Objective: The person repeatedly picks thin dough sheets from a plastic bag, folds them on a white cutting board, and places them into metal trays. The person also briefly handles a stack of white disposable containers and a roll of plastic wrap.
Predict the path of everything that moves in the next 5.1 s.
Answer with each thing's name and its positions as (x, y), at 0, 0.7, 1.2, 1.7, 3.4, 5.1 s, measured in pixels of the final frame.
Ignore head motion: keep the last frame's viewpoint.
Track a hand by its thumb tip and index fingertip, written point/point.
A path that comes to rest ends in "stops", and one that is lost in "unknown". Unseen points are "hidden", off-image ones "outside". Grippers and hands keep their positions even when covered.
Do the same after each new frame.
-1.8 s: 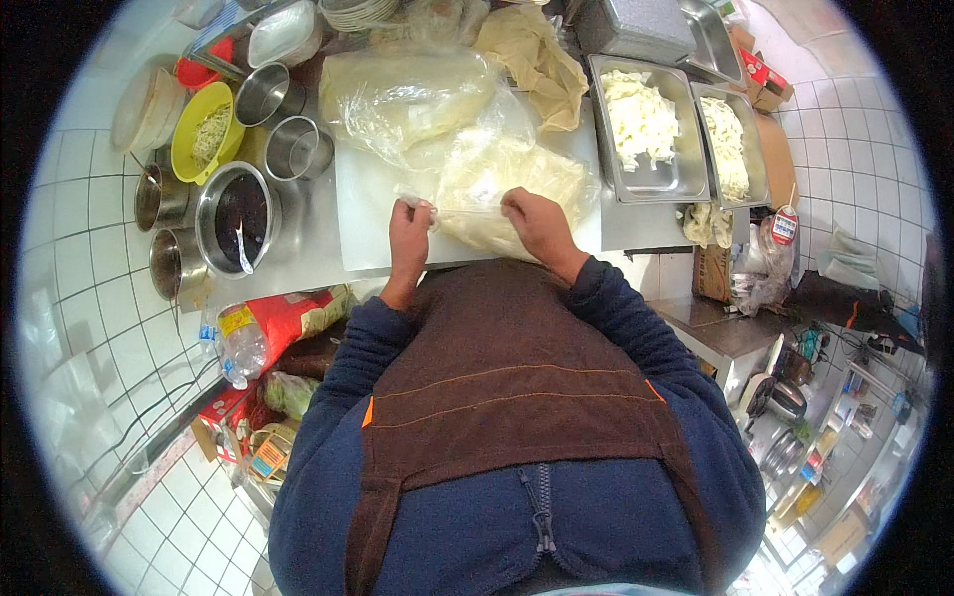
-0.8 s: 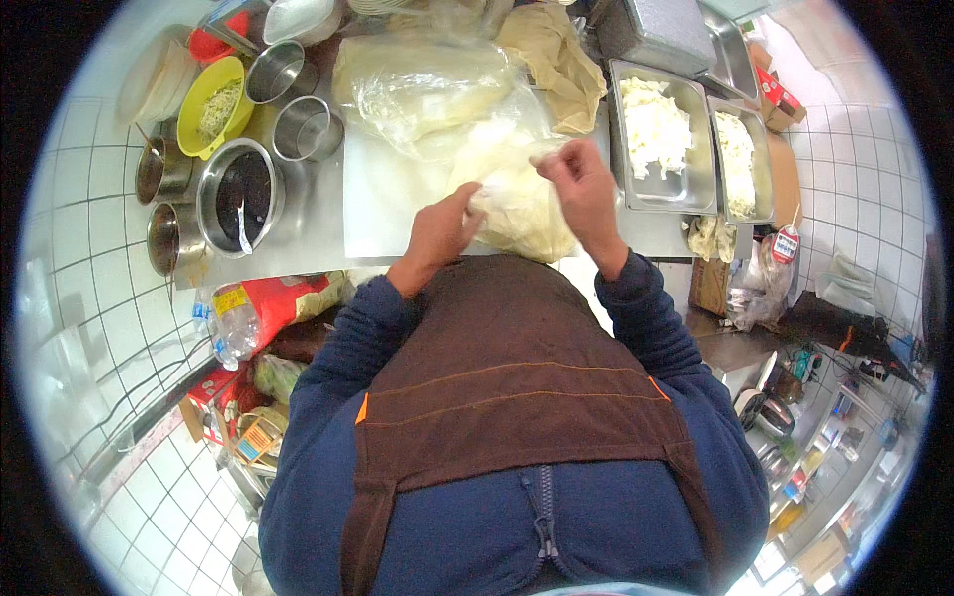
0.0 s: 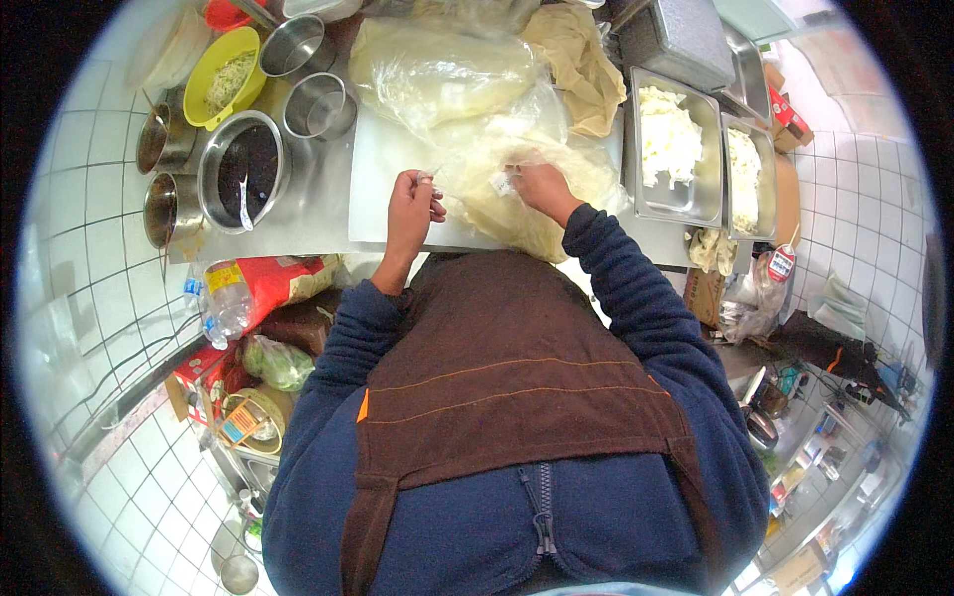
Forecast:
clear plastic bag: (514, 182) (516, 184) (518, 180) (512, 162) stops
small white paper label: (502, 183) (512, 184) (508, 219) (430, 245) (417, 490) hidden
left hand: (427, 178)/(430, 177) (434, 177)/(436, 176) (446, 190)/(428, 168) (421, 250)/(426, 246) (503, 517)/(500, 514) (582, 342)/(583, 334)
right hand: (510, 175)/(510, 166) (516, 172)/(520, 168) (509, 211)/(507, 209) (438, 254)/(427, 241) (416, 490)/(417, 490) (581, 372)/(580, 369)

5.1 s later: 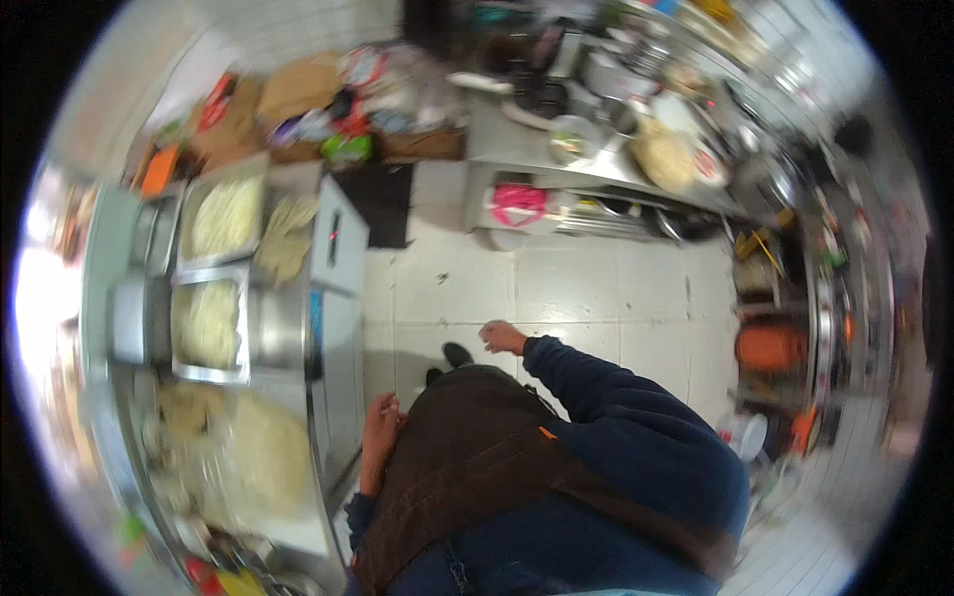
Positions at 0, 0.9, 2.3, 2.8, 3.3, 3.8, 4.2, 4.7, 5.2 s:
clear plastic bag: (268, 454) (270, 462) (260, 479) (223, 499) (233, 509) (245, 484) (261, 486) stops
stack of thin dough sheets: (271, 454) (272, 454) (275, 471) (262, 492) (282, 500) (287, 510) (277, 453) (263, 465) (265, 465)
left hand: (392, 403)/(392, 393) (309, 500)/(290, 499) (263, 507)/(264, 495) (265, 527)/(253, 507) (265, 511)/(264, 501) (255, 492)/(264, 484) (286, 518)/(279, 516) (298, 499)/(284, 491) (324, 506)/(316, 499)
right hand: (482, 339)/(481, 338) (295, 478)/(280, 478) (247, 465)/(254, 452) (238, 488)/(234, 473) (267, 496)/(251, 493) (276, 500)/(255, 500) (237, 443)/(235, 428) (285, 467)/(282, 468) (297, 494)/(280, 493)

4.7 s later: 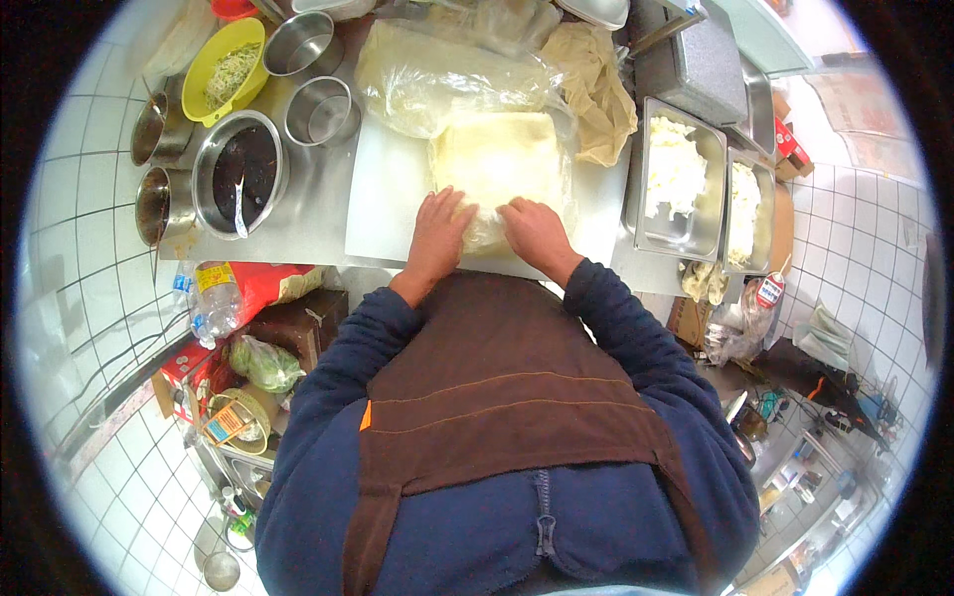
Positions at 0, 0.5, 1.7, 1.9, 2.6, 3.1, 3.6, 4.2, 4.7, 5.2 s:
stack of thin dough sheets: (499, 171) (499, 177) (502, 172) (500, 174) (503, 173) (504, 173) (504, 177) (520, 170) (528, 174) (536, 173)
left hand: (457, 227)/(470, 208) (441, 257)/(453, 248) (486, 193)/(492, 205) (495, 184)/(494, 193) (542, 184)/(539, 183) (487, 152)/(489, 144) (454, 155)/(451, 131) (528, 207)/(544, 194) (536, 203)/(545, 199) (478, 205)/(483, 209)
right hand: (514, 227)/(508, 217) (465, 228)/(469, 202) (512, 203)/(505, 202) (516, 196)/(512, 190) (559, 203)/(556, 196) (514, 214)/(513, 204) (524, 188)/(513, 192) (627, 165)/(619, 155) (619, 176)/(602, 168) (626, 150)/(602, 134)

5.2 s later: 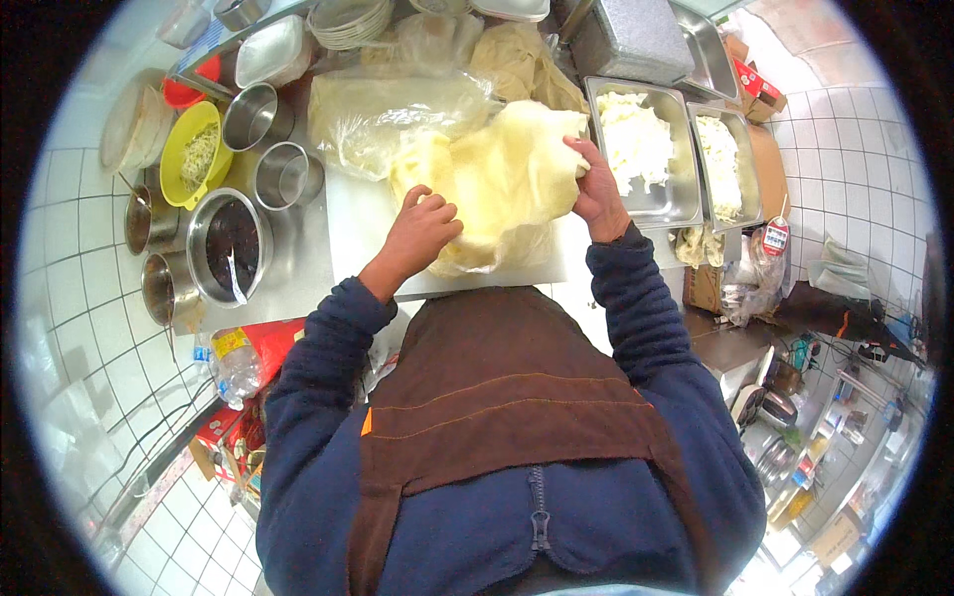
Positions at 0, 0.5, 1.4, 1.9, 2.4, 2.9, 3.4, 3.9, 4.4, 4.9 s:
stack of thin dough sheets: (489, 185) (468, 168) (470, 189) (472, 202) (458, 196) stops
left hand: (444, 230)/(450, 232) (431, 229)/(441, 224) (488, 218)/(500, 207) (436, 244)/(434, 219) (449, 213)/(455, 204) (448, 218)/(453, 216) (428, 222)/(437, 221) (439, 219)/(446, 218) (432, 221)/(437, 216) (425, 221)/(431, 222)
right hand: (569, 138)/(543, 129) (523, 105)/(495, 105) (522, 154)/(506, 150) (543, 165)/(528, 157) (487, 185)/(475, 178) (483, 183)/(470, 187) (608, 134)/(594, 136) (481, 213)/(485, 182) (518, 175)/(519, 175) (612, 147)/(614, 148)

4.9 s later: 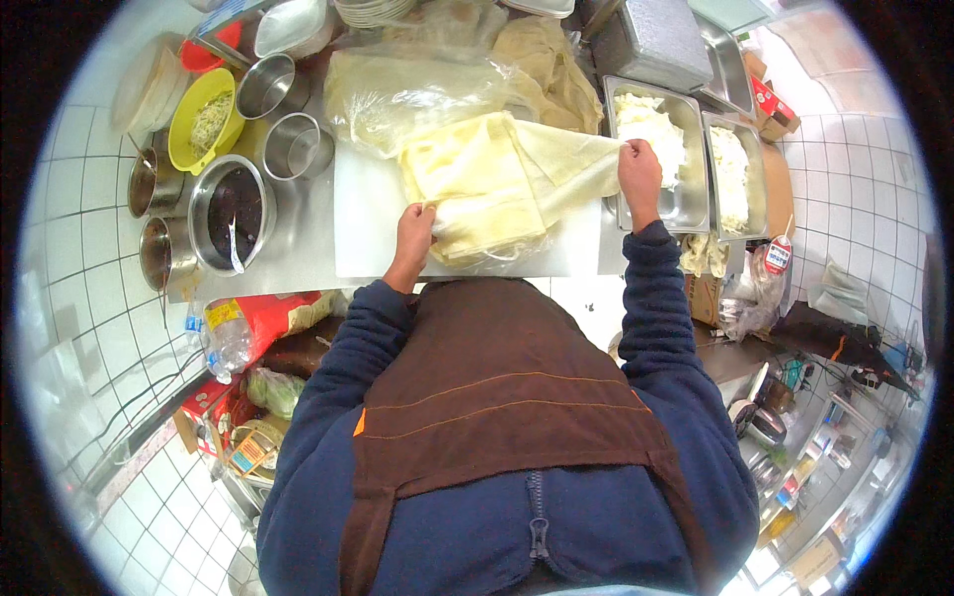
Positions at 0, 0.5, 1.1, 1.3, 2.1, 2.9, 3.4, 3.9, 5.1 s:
stack of thin dough sheets: (471, 188) (470, 187) (471, 185) (467, 176) (470, 171) (472, 186) (474, 185) (462, 174) (436, 204)
smaller folded bunch of dough sheets: (566, 167) (570, 164) (551, 163) (563, 173) (563, 173) (558, 167) (558, 167) (559, 169) (531, 178)
left hand: (432, 205)/(437, 206) (433, 204)/(433, 211) (441, 208)/(426, 203) (449, 206)/(439, 201) (462, 198)/(446, 173) (426, 175)/(429, 191) (425, 183)/(419, 191) (484, 189)/(479, 179) (427, 201)/(424, 192)
right hand: (625, 146)/(627, 148) (542, 170)/(545, 160) (562, 142)/(566, 135) (480, 197)/(482, 199) (487, 192)/(482, 196) (619, 148)/(616, 152) (600, 167)/(599, 153) (512, 193)/(522, 179) (479, 156)/(469, 141)

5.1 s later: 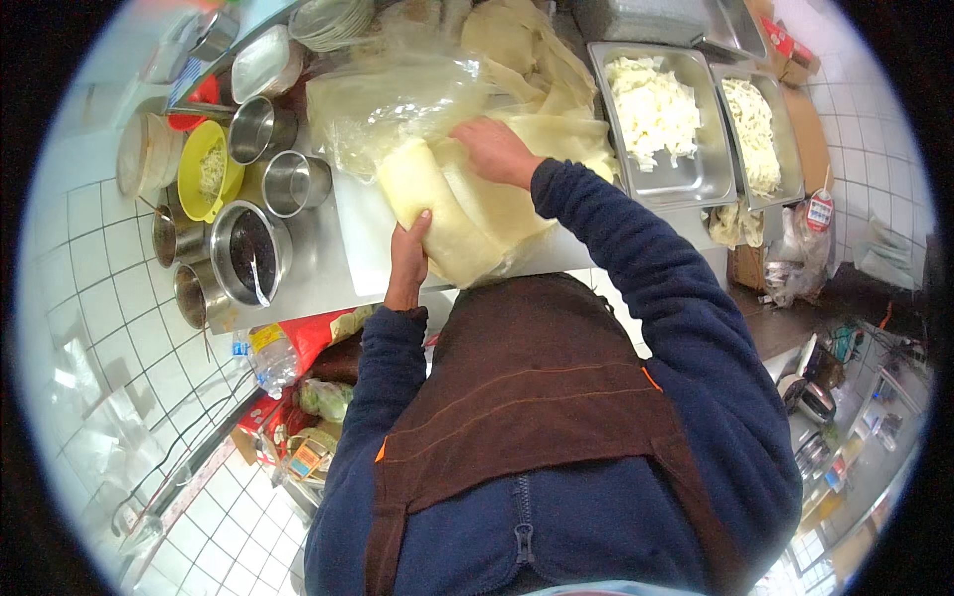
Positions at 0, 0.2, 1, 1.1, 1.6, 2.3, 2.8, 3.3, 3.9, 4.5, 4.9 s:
clear plastic bag: (465, 209) (465, 209) (465, 209) (465, 209) (465, 209) (465, 209) (493, 196) (525, 188) (539, 193) (479, 201) (470, 203)
stack of thin dough sheets: (440, 212) (431, 216) (413, 227) (408, 231) (402, 233) (404, 229) (426, 207) (516, 179) (538, 184) (498, 199) (486, 201)
smaller folded bunch of dough sheets: (529, 171) (521, 169) (505, 191) (507, 191) (586, 112) (659, 116) stops
left hand: (427, 211)/(427, 201) (418, 220)/(418, 206) (393, 233)/(389, 218) (388, 235)/(384, 220) (367, 240)/(367, 223) (388, 219)/(384, 204) (449, 202)/(432, 193) (563, 172)/(547, 161) (484, 145)/(475, 134) (377, 188)/(383, 185) (409, 158)/(404, 157)
right hand: (472, 156)/(459, 142) (472, 146)/(457, 134) (503, 155)/(502, 151) (508, 150)/(506, 150) (663, 54)/(634, 31) (626, 126)/(633, 102) (536, 162)/(536, 171) (591, 159)/(583, 164) (582, 213)/(595, 202) (557, 148)/(562, 142) (503, 147)/(500, 132)

